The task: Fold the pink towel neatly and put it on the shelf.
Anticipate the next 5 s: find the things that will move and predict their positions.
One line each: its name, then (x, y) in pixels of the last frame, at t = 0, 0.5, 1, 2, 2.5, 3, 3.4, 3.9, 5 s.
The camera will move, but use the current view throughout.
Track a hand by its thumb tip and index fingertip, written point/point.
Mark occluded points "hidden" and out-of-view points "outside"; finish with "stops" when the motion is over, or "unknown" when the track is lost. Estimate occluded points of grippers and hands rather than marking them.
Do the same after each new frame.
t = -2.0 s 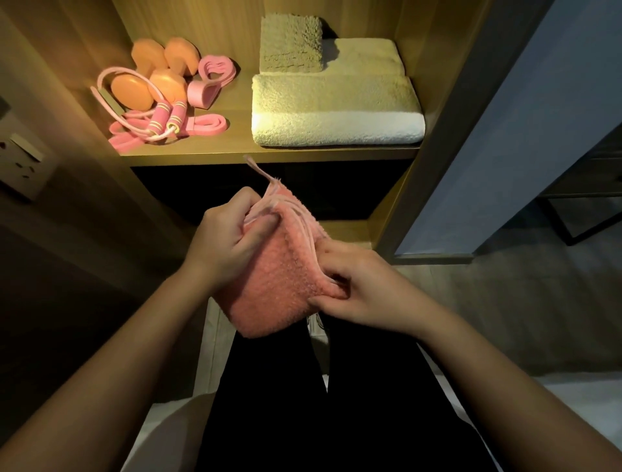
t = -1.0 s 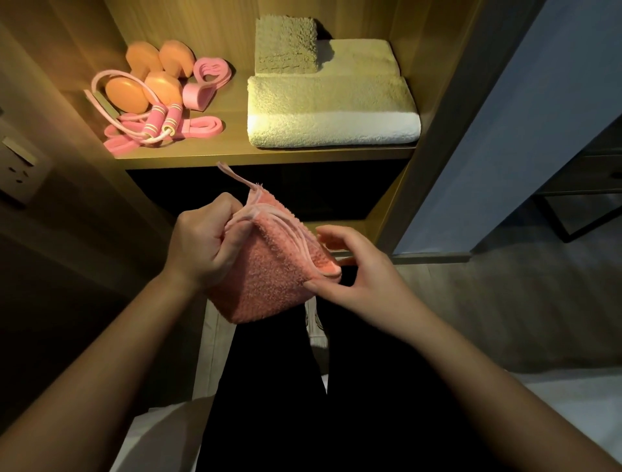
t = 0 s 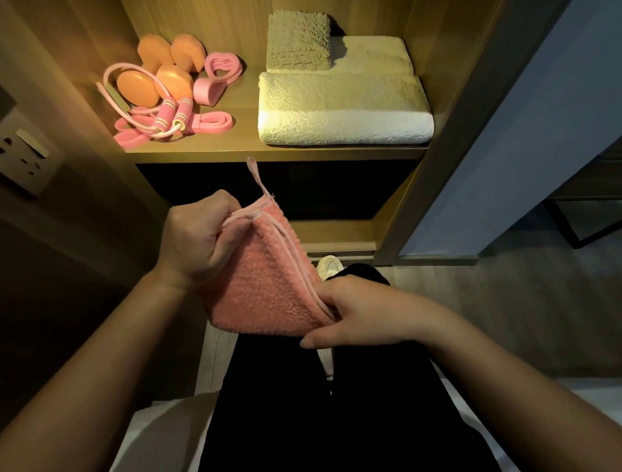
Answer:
pink towel: (266, 277) (280, 273) (275, 254) (282, 258) (317, 263) (312, 248) (298, 231) (299, 225) (318, 210)
left hand: (244, 206)/(240, 215) (254, 227)/(250, 233) (209, 208)/(224, 217) (225, 204)/(234, 227) (286, 214)/(287, 221) (281, 221)/(279, 235) (261, 207)/(257, 215) (262, 205)/(266, 209) (275, 221)/(278, 226)
right hand: (301, 338)/(295, 319) (319, 324)/(301, 282) (342, 286)/(336, 258) (340, 285)/(339, 236) (358, 219)/(348, 214) (333, 255)/(333, 249) (350, 248)/(357, 243) (367, 247)/(333, 252) (396, 205)/(339, 197)

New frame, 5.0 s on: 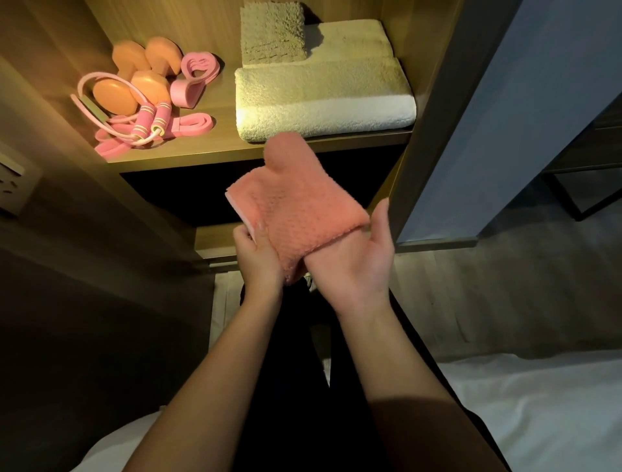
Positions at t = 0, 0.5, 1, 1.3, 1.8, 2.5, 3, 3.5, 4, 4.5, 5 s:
pink towel: (296, 204) (300, 199) (294, 210) (280, 204) (296, 214) (357, 43) (371, 54) (374, 55) (376, 38) (361, 63) (361, 63)
left hand: (256, 219)/(260, 224) (262, 215)/(263, 217) (253, 218)/(253, 221) (251, 190)/(249, 190) (248, 182)/(258, 192) (313, 44)/(313, 42) (339, 52)/(345, 65) (337, 49)/(329, 54) (362, 55)/(356, 20) (360, 78)/(342, 51) (357, 81)/(349, 56)
right hand: (369, 193)/(316, 190) (308, 216)/(315, 205) (363, 192)/(334, 184) (348, 230)/(326, 258) (331, 194)/(332, 193) (392, 74)/(390, 66) (405, 71)/(406, 67) (397, 80)/(399, 97) (397, 53)/(396, 42) (368, 75)/(382, 54) (366, 74)/(370, 54)

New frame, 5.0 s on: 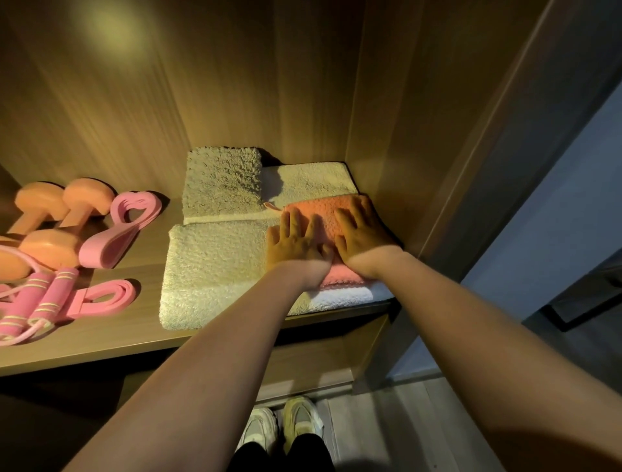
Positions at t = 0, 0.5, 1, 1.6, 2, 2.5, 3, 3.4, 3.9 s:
pink towel: (330, 236) (331, 236) (306, 253) (306, 253) (306, 253) (306, 253) (306, 253) (306, 253) (342, 239)
gray-green fluffy cloth: (223, 182) (223, 182) (223, 182) (222, 177) (212, 171) (220, 243) (226, 244) (232, 250) (223, 252)
left hand: (326, 242)/(315, 211) (325, 237)/(305, 204) (226, 216)/(209, 177) (213, 200)/(212, 170) (182, 190)/(189, 153) (190, 274)/(201, 230) (211, 235)/(200, 200) (227, 248)/(210, 216) (264, 250)/(253, 217)
right hand: (336, 233)/(338, 207) (337, 230)/(343, 203) (279, 192)/(283, 172) (240, 178)/(242, 186) (234, 181)/(235, 183) (248, 248)/(276, 231) (246, 223)/(247, 189) (240, 245)/(244, 218) (309, 238)/(318, 217)

